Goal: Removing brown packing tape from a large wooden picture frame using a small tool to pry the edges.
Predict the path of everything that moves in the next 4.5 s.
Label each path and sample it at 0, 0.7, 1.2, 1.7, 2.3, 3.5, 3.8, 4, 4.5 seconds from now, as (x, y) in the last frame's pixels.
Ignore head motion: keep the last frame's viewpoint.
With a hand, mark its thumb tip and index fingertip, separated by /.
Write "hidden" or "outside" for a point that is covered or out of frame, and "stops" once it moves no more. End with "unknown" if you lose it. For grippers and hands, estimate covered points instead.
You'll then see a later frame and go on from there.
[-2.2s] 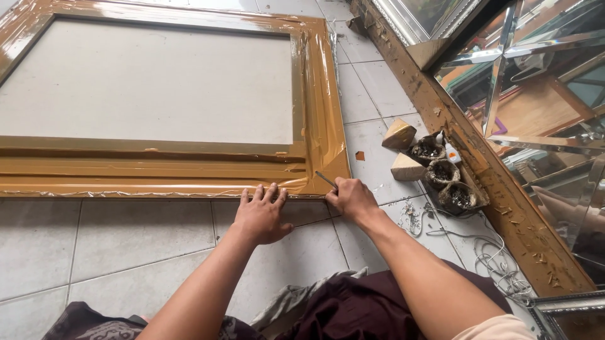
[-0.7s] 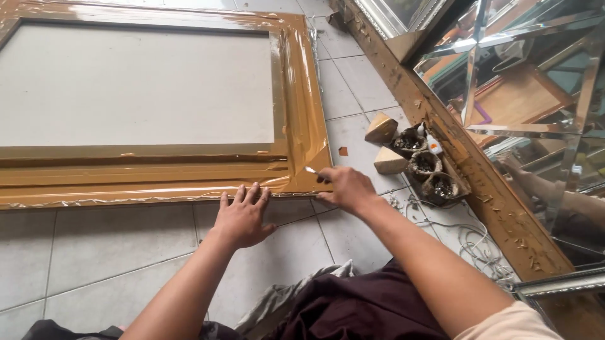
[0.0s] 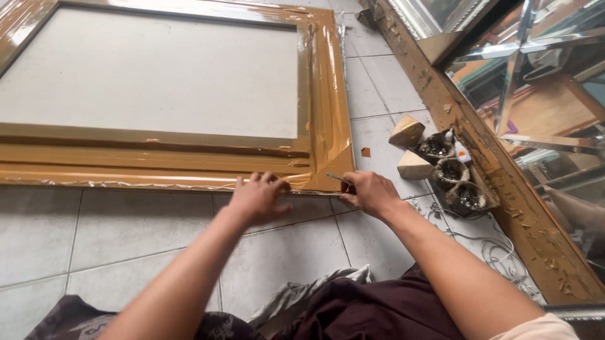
large picture frame wrapped in brown tape: (163, 77) (159, 74) (154, 74) (165, 70) (171, 62) (174, 69) (177, 69) (176, 71) (180, 67)
red-handled screwdriver: (344, 181) (348, 180) (362, 172) (374, 163) (387, 146) (375, 164) (378, 159) (387, 163) (408, 145)
left hand: (290, 208)/(286, 188) (217, 139)/(200, 139) (227, 137)/(217, 128) (237, 131)/(224, 125) (268, 159)/(261, 131) (243, 135)/(230, 127) (250, 131)/(236, 124) (251, 131)/(237, 124) (267, 127)/(257, 118)
right hand: (347, 197)/(347, 192) (341, 196)/(350, 186) (355, 180)/(361, 170) (370, 170)/(371, 161) (370, 165)/(385, 150) (369, 160)/(368, 164) (373, 155)/(377, 156) (384, 158)/(383, 159) (396, 144)/(403, 141)

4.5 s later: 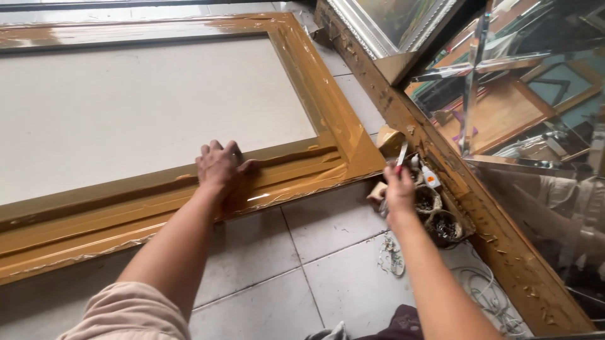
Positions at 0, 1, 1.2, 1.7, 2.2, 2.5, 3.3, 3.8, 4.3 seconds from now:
red-handled screwdriver: (398, 168) (355, 214) (360, 216) (357, 219) (356, 192) (361, 200) (355, 218) (353, 220) (350, 214)
left hand: (249, 163)/(237, 155) (307, 212)/(290, 169) (300, 211)/(270, 166) (288, 190)/(281, 153) (285, 185)/(281, 156) (283, 186)/(282, 156) (285, 187)/(280, 156) (288, 185)/(281, 156) (291, 192)/(281, 155)
right hand: (387, 169)/(392, 164) (356, 220)/(356, 219) (364, 220)/(361, 218) (362, 218)/(357, 225) (354, 204)/(354, 198) (360, 214)/(360, 212) (362, 219)/(357, 229) (357, 217)/(357, 231) (354, 213)/(354, 230)

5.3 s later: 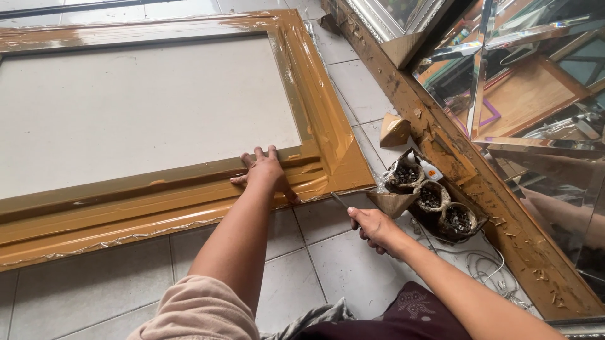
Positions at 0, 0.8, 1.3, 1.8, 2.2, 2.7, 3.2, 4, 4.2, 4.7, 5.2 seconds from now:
red-handled screwdriver: (349, 211) (348, 212) (345, 209) (343, 210) (338, 223) (333, 218) (356, 155) (331, 181) (326, 188) (325, 185) (341, 172)
left hand: (281, 183)/(273, 146) (278, 178)/(271, 145) (274, 180)/(268, 148) (280, 185)/(268, 146) (292, 201)/(267, 152) (277, 179)/(269, 148) (274, 179)/(269, 148) (277, 180)/(272, 147) (277, 178)/(273, 148) (275, 178)/(272, 147) (271, 178)/(271, 147)
right hand: (351, 211)/(356, 229) (350, 213)/(354, 230) (349, 206)/(350, 222) (344, 213)/(348, 225) (346, 209)/(335, 232) (321, 221)/(333, 221) (338, 166)/(346, 172) (332, 192)/(335, 192) (330, 199)/(333, 196) (328, 194)/(335, 197) (337, 181)/(339, 181)

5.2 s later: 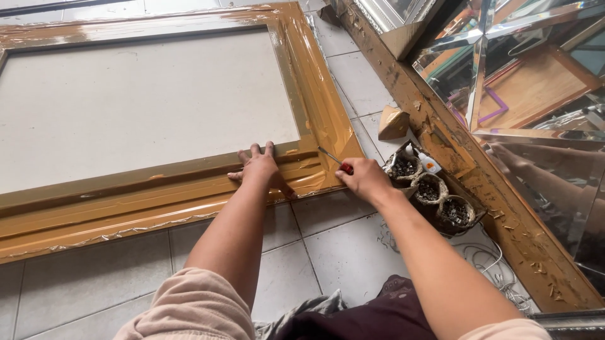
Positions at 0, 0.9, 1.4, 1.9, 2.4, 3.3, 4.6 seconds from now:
red-handled screwdriver: (343, 166) (337, 170) (334, 173) (331, 180) (370, 153) (347, 177) (376, 199)
right hand: (339, 175)/(340, 175) (329, 180)/(333, 180) (329, 190)/(331, 184) (332, 192)/(341, 193) (369, 172)/(370, 157) (339, 196)/(345, 184) (378, 216)/(385, 217)

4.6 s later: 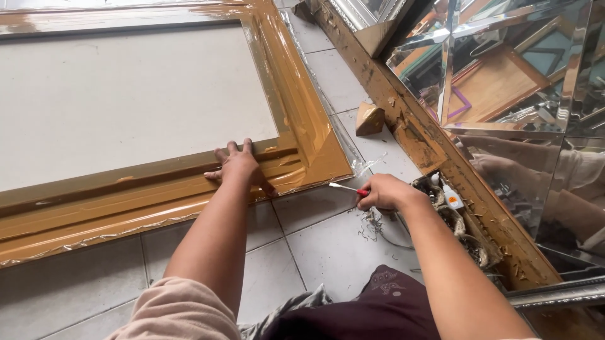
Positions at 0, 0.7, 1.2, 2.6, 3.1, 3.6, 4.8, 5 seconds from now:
red-handled screwdriver: (359, 192) (358, 191) (368, 187) (313, 182) (310, 207) (311, 221) (321, 207) (320, 207)
left hand: (254, 175)/(250, 137) (259, 174)/(252, 139) (261, 176)/(252, 140) (273, 193)/(251, 148) outside (226, 280)/(217, 289) (207, 198)/(182, 162) (228, 190)/(196, 158)
right hand: (362, 209)/(369, 209) (360, 207)/(362, 214) (365, 201)/(365, 207) (317, 195)/(314, 189) (312, 220)/(309, 203) (316, 237)/(316, 216) (326, 224)/(321, 206) (326, 219)/(322, 199)

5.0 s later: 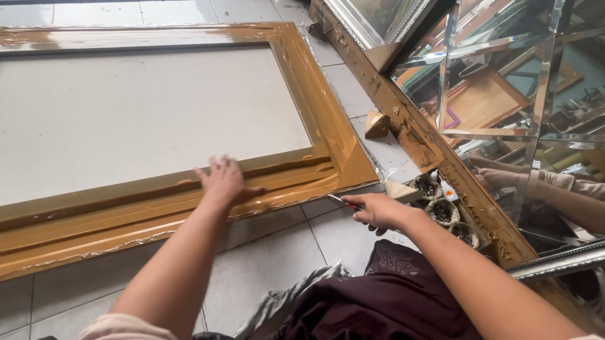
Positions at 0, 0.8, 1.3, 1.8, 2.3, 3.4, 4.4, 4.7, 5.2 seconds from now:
red-handled screwdriver: (349, 205) (347, 207) (336, 213) (338, 205) (344, 188) (335, 184) (328, 185) (331, 186) (358, 182)
left hand: (266, 189)/(235, 161) (268, 183)/(261, 156) (269, 181)/(261, 155) (271, 187)/(260, 154) (271, 192)/(260, 154) (268, 191)/(257, 157) (287, 200)/(255, 155) (272, 187)/(258, 152) (284, 193)/(257, 153)
right hand: (356, 215)/(349, 198) (353, 208)/(349, 204) (339, 210)/(336, 226) (337, 203)/(343, 218) (333, 194)/(341, 202) (331, 189)/(333, 191) (326, 194)/(326, 192) (330, 194)/(334, 193) (353, 204)/(353, 201)

